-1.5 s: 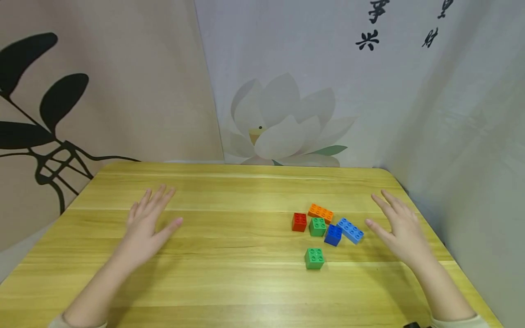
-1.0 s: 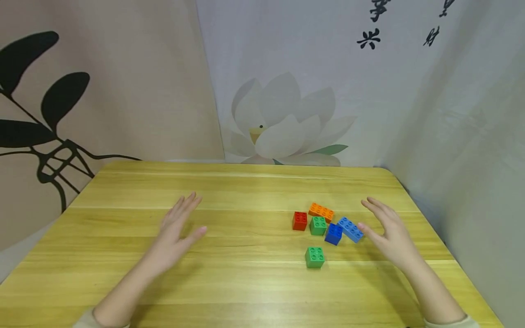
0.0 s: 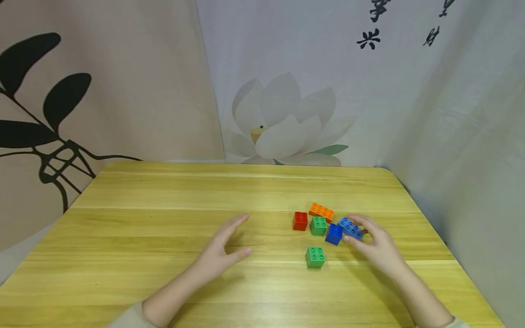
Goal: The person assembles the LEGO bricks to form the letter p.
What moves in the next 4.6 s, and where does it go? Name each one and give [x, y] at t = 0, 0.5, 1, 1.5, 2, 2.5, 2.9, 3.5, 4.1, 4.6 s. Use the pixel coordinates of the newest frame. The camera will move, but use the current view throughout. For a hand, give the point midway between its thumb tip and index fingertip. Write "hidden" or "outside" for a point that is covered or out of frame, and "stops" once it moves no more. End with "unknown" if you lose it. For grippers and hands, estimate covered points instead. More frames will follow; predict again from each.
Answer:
green square brick: [315, 258] [315, 258] [315, 258] [315, 258] [315, 258] [315, 256] [314, 256] [307, 251] [293, 249] [279, 247]
dark blue square brick: [334, 234] [334, 234] [334, 234] [334, 234] [334, 234] [334, 234] [335, 234] [338, 230] [333, 230] [316, 231]
left hand: [244, 232] [260, 238] [277, 247] [298, 252] [308, 252] [309, 255] [309, 254] [301, 250] [286, 248] [272, 247]
right hand: [341, 226] [335, 230] [333, 233] [333, 233] [333, 233] [333, 233] [333, 233] [337, 230] [332, 229] [315, 230]

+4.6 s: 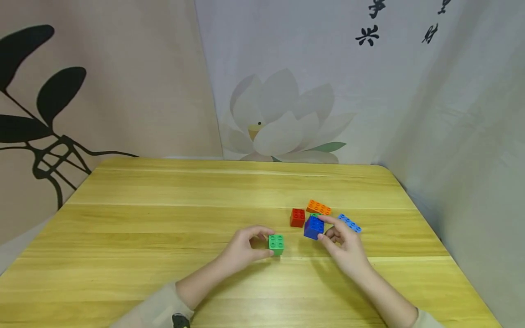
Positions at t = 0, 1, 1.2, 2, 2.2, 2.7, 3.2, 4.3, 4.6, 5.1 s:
green square brick: [276, 244] [260, 244] [259, 243] [256, 243] [257, 244] stops
dark blue square brick: [314, 228] [283, 228] [279, 228] [263, 230] [261, 231] stops
left hand: [270, 244] [254, 244] [253, 243] stops
right hand: [313, 227] [282, 228] [278, 228] [262, 229] [259, 229] stops

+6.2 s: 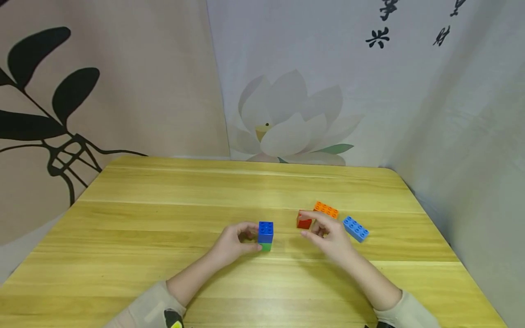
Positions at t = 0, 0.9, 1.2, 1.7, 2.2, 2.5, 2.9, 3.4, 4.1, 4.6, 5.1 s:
long light blue brick: [355, 229] [355, 229] [355, 229] [355, 229] [355, 229] [355, 228] [355, 228] [356, 227] [352, 222] [340, 223] [316, 225]
right hand: [296, 224] [337, 220] [348, 219] [350, 222] [349, 224] [348, 225] [348, 226] [350, 224] [347, 220] [334, 221] [310, 224]

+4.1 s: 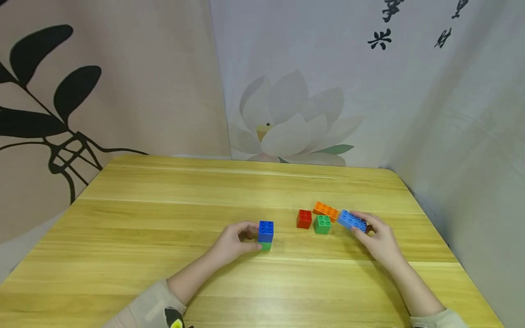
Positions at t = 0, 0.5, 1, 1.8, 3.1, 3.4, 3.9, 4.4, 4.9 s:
long light blue brick: [352, 222] [340, 223] [317, 225] [299, 223] [279, 221] [276, 222] stops
right hand: [347, 220] [334, 221] [310, 224] [293, 222] [272, 220] [269, 221] stops

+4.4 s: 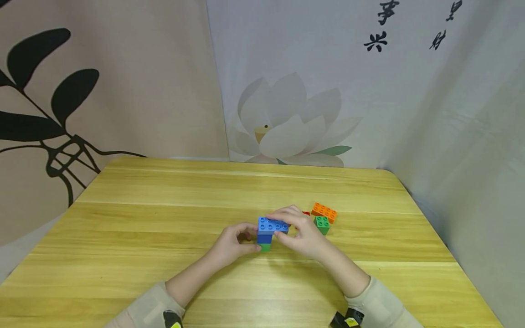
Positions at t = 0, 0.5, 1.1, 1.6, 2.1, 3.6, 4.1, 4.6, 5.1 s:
left hand: [256, 240] [257, 240] [257, 240] [258, 240] [258, 240] [257, 232] [257, 227] stops
right hand: [265, 225] [265, 225] [265, 226] [266, 227] [265, 228] [285, 223] [305, 219] [316, 219] [317, 221]

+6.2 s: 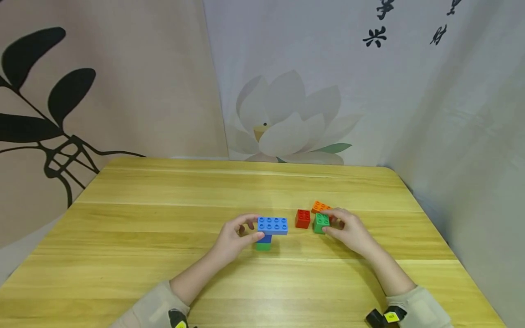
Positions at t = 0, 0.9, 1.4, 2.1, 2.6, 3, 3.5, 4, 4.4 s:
green square brick: [321, 223] [320, 217] [319, 217] [310, 217] [297, 215] [283, 215] [272, 216] [266, 215] [265, 217]
right hand: [316, 220] [315, 215] [315, 216] [306, 215] [291, 213] [278, 212] [267, 214] [262, 213] [260, 214]

